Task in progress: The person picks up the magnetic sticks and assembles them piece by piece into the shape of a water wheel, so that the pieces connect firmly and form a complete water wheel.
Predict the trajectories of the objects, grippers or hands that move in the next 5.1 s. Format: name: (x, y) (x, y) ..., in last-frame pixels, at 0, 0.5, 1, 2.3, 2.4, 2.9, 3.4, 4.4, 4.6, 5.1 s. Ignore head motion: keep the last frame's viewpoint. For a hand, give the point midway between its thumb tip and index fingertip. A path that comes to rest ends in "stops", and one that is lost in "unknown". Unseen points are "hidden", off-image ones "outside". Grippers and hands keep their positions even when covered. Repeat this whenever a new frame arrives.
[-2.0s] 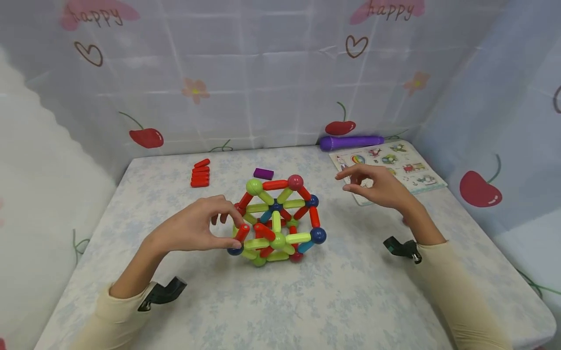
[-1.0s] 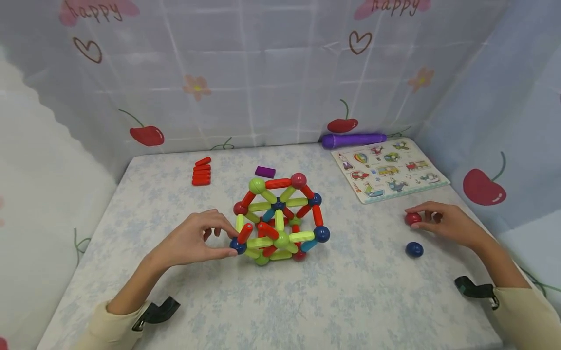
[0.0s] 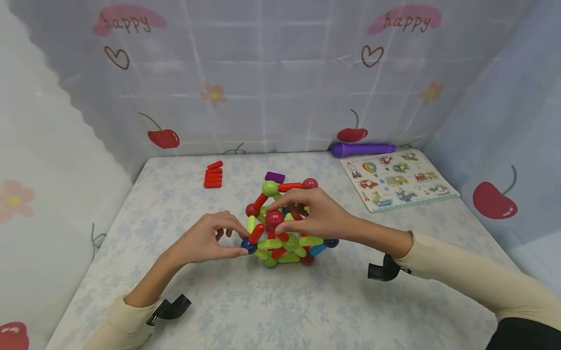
red magnetic stick: (213, 186) (213, 186) (213, 186) (213, 186) (213, 187) (228, 166) (295, 219) (301, 229) stops
left hand: (249, 246) (250, 246) (250, 246) (214, 187) (215, 188) (233, 171) (300, 221) (299, 224) (262, 182) (214, 181)
right hand: (276, 221) (273, 220) (327, 181) (323, 202) stops

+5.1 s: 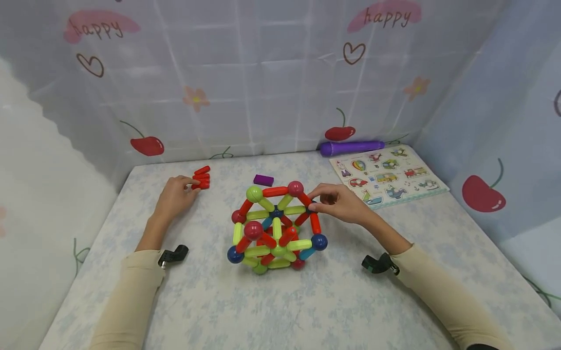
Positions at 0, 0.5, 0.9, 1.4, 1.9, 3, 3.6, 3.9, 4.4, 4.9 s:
red magnetic stick: (202, 186) (202, 193) (216, 169) (271, 205) (301, 228) (310, 236) stops
left hand: (201, 187) (203, 194) (221, 173) (275, 205) (304, 230) (308, 235) (261, 235) stops
right hand: (311, 204) (311, 205) (311, 206) (311, 205) (310, 206) (310, 205) (311, 205) (321, 199) (392, 224) (411, 258)

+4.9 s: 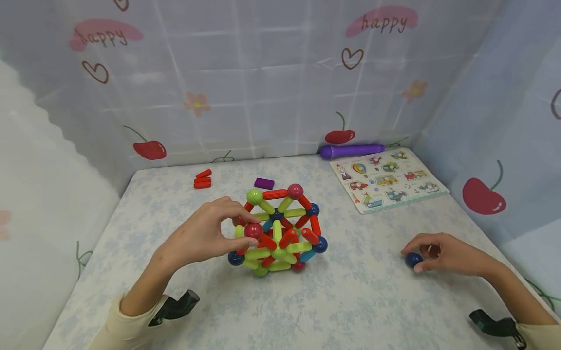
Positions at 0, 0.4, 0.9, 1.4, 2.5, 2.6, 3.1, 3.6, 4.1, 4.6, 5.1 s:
dark blue magnetic ball: (414, 260) (380, 234) (315, 217) (300, 225) stops
red magnetic stick: (202, 185) (202, 185) (202, 185) (202, 185) (202, 185) (202, 185) (202, 185) (202, 185) (202, 184) (205, 184) (202, 199)
left hand: (260, 236) (260, 235) (260, 235) (260, 236) (260, 235) (260, 235) (239, 212) (204, 186) (206, 184) (208, 186) (205, 199)
right hand: (411, 260) (379, 236) (316, 222) (304, 218) (299, 225) (298, 224) (321, 191) (317, 207) stops

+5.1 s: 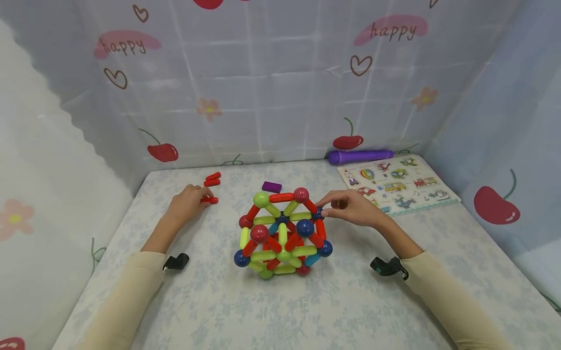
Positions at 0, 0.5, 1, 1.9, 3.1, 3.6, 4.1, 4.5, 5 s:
red magnetic stick: (210, 200) (252, 192) (282, 227) (281, 227) stops
red magnetic stick: (212, 183) (212, 183) (212, 183) (212, 183) hidden (213, 182) (218, 192) (236, 186) (258, 207)
left hand: (213, 201) (252, 196) (284, 230) (284, 231) (250, 181) (216, 183) (222, 192) (240, 189) (258, 207)

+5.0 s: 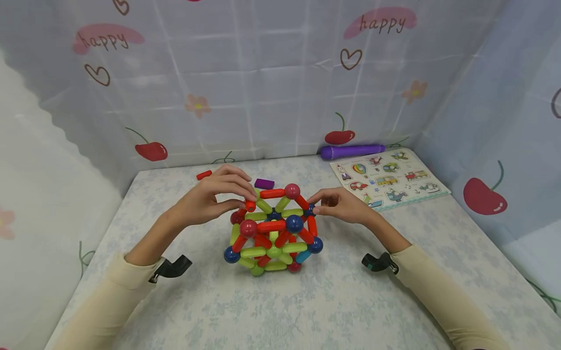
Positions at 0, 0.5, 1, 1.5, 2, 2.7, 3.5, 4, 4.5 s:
red magnetic stick: (204, 175) (204, 175) (204, 175) (205, 175) (205, 175) (212, 156) (293, 191) (293, 207) (293, 209)
left hand: (250, 205) (250, 212) (250, 213) (221, 170) (204, 172) (214, 159) (293, 193) (296, 208) (295, 208)

